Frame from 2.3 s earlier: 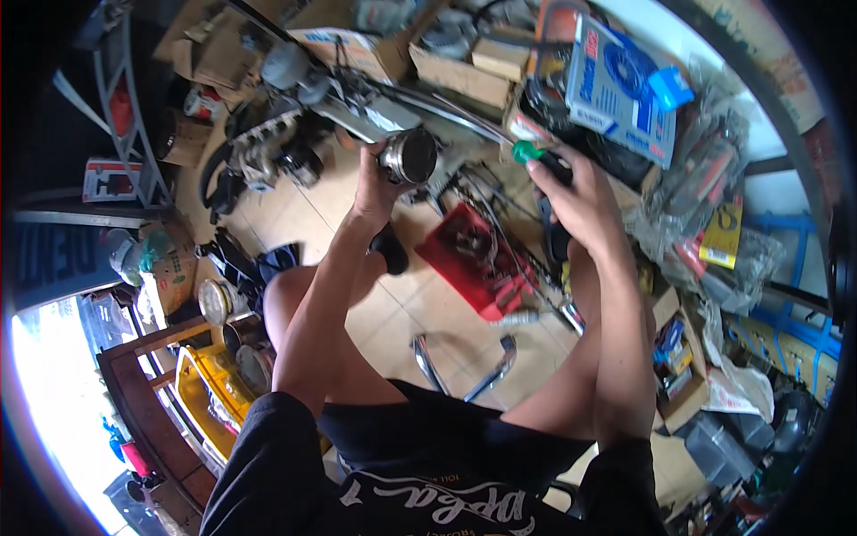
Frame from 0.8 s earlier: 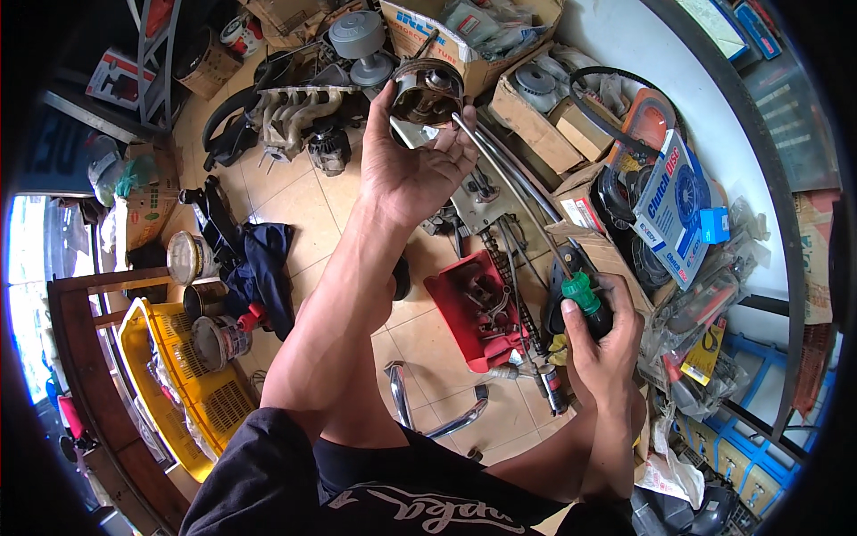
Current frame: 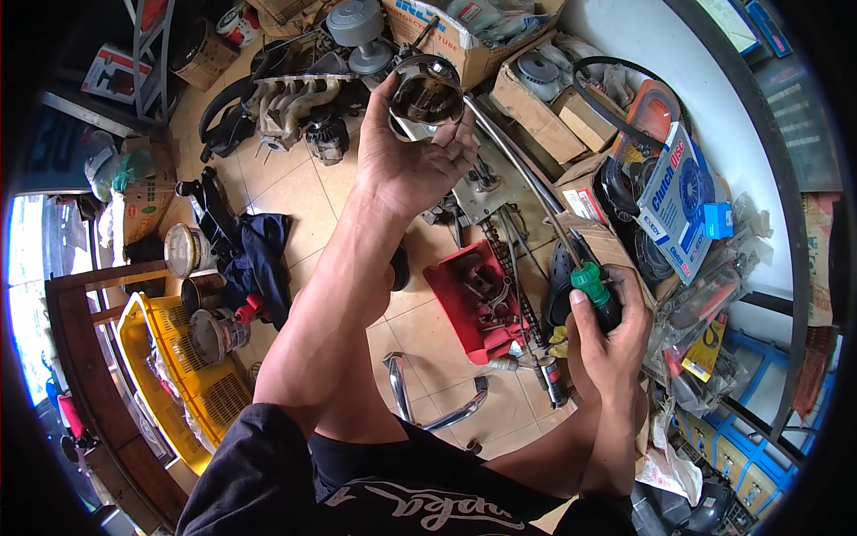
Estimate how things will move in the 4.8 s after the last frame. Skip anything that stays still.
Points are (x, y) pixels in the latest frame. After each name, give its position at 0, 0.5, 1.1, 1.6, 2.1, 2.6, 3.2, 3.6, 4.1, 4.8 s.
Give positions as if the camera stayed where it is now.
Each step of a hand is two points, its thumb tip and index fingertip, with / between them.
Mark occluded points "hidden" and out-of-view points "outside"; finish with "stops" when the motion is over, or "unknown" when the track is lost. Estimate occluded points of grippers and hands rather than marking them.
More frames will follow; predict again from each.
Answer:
metal engine piston: (426, 98) (460, 166) (468, 315) stops
long screwdriver with green and black handle: (581, 269) (625, 243) (648, 258) (651, 262) (651, 259) (652, 262) (644, 236) (646, 233) (613, 228) (607, 224)
metal connecting rod: hidden hidden hidden hidden (494, 285) (481, 288) (484, 200) (501, 96) (475, 96) (437, 90)
left hand: (390, 78)/(452, 99) (446, 139)/(461, 158) (473, 326)/(456, 294) (466, 324)/(456, 297) (505, 302)/(496, 292) (492, 297)/(486, 288) (482, 191)/(490, 195) (523, 129)/(512, 106) (502, 105)/(484, 94) (457, 86)/(448, 98)
right hand: (581, 293)/(600, 275) (618, 266)/(631, 258) (641, 273)/(647, 266) (646, 276)/(647, 268) (646, 271)/(648, 262) (649, 271)/(650, 265) (644, 257)/(652, 251) (644, 250)/(649, 248) (612, 245)/(620, 241) (608, 240)/(610, 235)

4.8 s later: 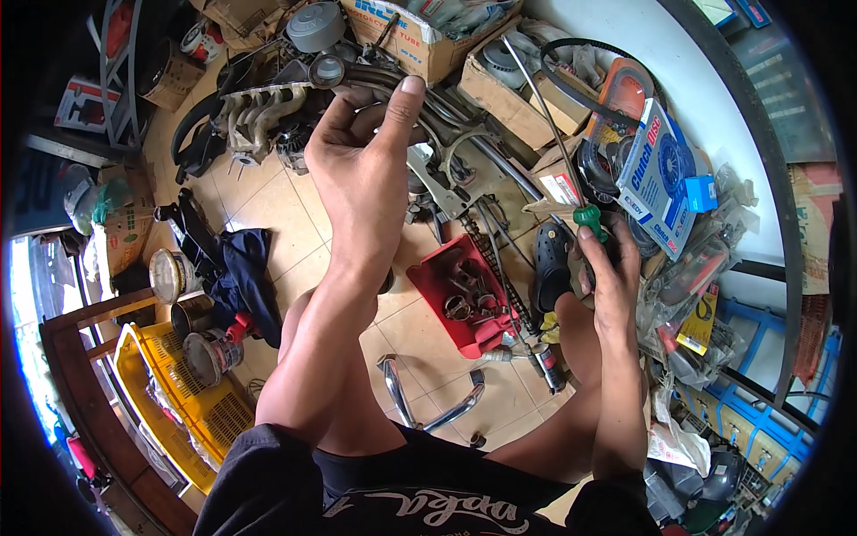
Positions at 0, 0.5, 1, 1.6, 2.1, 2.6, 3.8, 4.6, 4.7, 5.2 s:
long screwdriver with green and black handle: (585, 212) (572, 239) (555, 251) (555, 241) (563, 232) (575, 234) (574, 217) hidden hidden hidden
metal connecting rod: (392, 94) (412, 112) (411, 114) (410, 114) (409, 111) (410, 108) (409, 110) (468, 253) (450, 275) (441, 281)
left hand: (412, 88)/(406, 101) (385, 101)/(385, 119) (385, 118)/(398, 116) (382, 115)/(395, 117) (386, 109)/(397, 116) (384, 110)/(395, 115) (381, 107)/(395, 114) (480, 243)/(475, 246) (463, 273)/(455, 272) (452, 286)/(441, 280)
right hand: (587, 228)/(589, 222) (564, 263)/(574, 243) (542, 275)/(555, 256) (542, 263)/(556, 252) (557, 247)/(569, 240) (564, 248)/(576, 242) (567, 238)/(579, 233) (649, 220)/(634, 239) (655, 223)/(638, 250) (642, 237)/(630, 249)

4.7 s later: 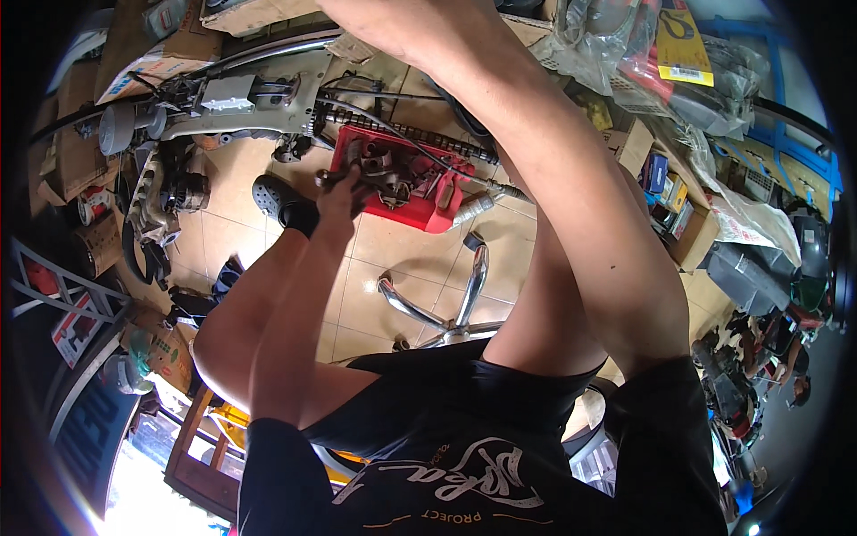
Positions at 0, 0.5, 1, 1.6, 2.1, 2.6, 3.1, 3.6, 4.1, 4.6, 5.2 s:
long screwdriver with green and black handle: hidden hidden hidden hidden (336, 162) (306, 159) (305, 286) (281, 399) (279, 449) (298, 464) (310, 452)
metal connecting rod: (351, 177) (373, 180) hidden hidden hidden hidden hidden hidden hidden hidden hidden
left hand: (358, 166)/(357, 168) (383, 176)/(374, 178) (301, 133)/(309, 132) (420, 223)/(422, 215) (261, 369)/(259, 335) (258, 466)/(251, 453) (313, 433)/(316, 426) (322, 418)/(326, 408) (334, 429)/(336, 419) (378, 436)/(379, 428) (418, 427)/(422, 419)
right hand: outside/(344, 4) outside/(331, 17) (213, 147)/(220, 128) (291, 172)/(291, 161) (341, 181)/(368, 138) (304, 177)/(318, 135) (308, 298)/(321, 274) (275, 407)/(291, 396) (277, 463)/(283, 446) (297, 473)/(304, 459) (305, 457)/(315, 448)

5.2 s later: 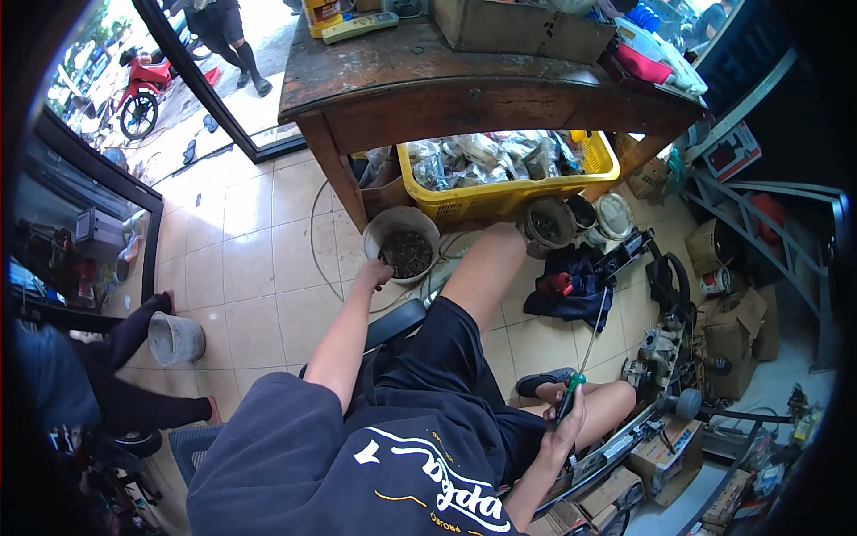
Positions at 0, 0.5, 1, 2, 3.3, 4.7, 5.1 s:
long screwdriver with green and black handle: (578, 379) (678, 333) (672, 318) (669, 321) (659, 321) (660, 330) (647, 325)
left hand: (391, 273)/(388, 277) (368, 252)/(369, 253) (394, 265)/(390, 264) (397, 275)/(391, 270) (403, 269)/(392, 269) (454, 277)/(443, 263) (480, 262)/(464, 247)
right hand: (587, 387)/(573, 384) (680, 343)/(671, 335) (673, 325)/(666, 316) (669, 328)/(663, 323) (663, 328)/(654, 324) (660, 333)/(653, 338) (652, 328)/(644, 329)

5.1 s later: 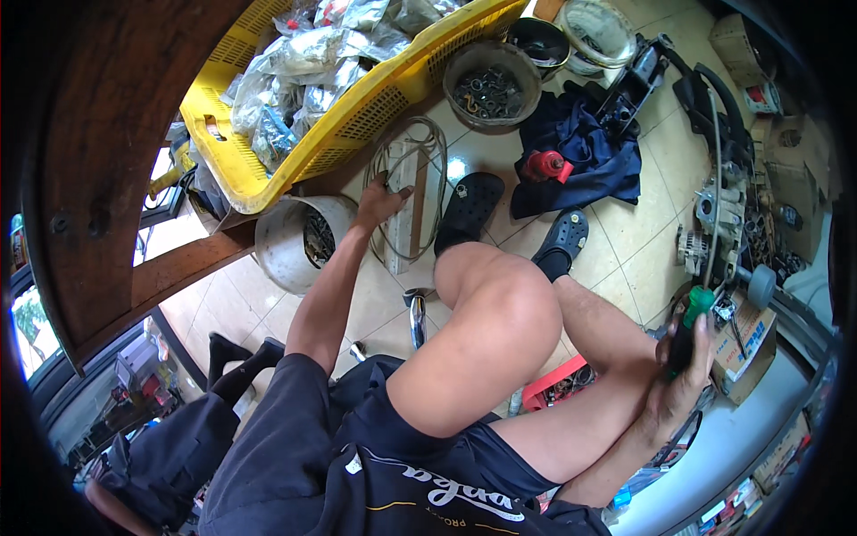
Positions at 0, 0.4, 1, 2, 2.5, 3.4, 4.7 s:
long screwdriver with green and black handle: (700, 297) (696, 303) (704, 315) (681, 233) (533, 122) (296, 231) (318, 209)
white power strip with cord: (400, 205) (379, 201) (396, 189) (394, 233) hidden hidden hidden
left hand: (413, 189)/(388, 174) (385, 172)/(385, 173) (405, 172)/(377, 149) (369, 203)/(376, 209) (225, 312)/(231, 297) (199, 434)/(194, 427) unknown
right hand: (708, 318)/(696, 298) (701, 321)/(690, 304) (706, 332)/(703, 314) (686, 244)/(672, 242) (541, 100)/(521, 128) (300, 241)/(315, 209) (325, 213)/(341, 203)

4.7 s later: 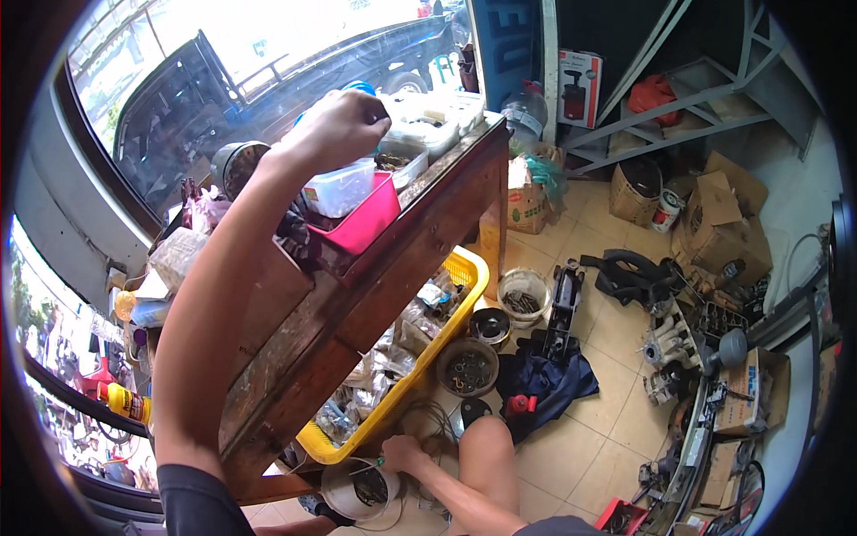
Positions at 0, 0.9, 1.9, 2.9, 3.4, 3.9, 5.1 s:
long screwdriver with green and black handle: (379, 461) (365, 456) (358, 457) (350, 453) (350, 453) (342, 456) (361, 448)
left hand: (387, 123)/(382, 121) (428, 127)/(423, 119) (430, 109)/(426, 110) (460, 110)/(450, 110) (453, 107)/(445, 107) (419, 109)/(436, 89) (99, 340)/(113, 304)
right hand: (385, 463)/(393, 457) (373, 462)/(377, 454) (365, 463)/(369, 454) (355, 457)/(363, 450) (357, 458)/(362, 450) (351, 458)/(356, 456) (377, 450)/(380, 444)

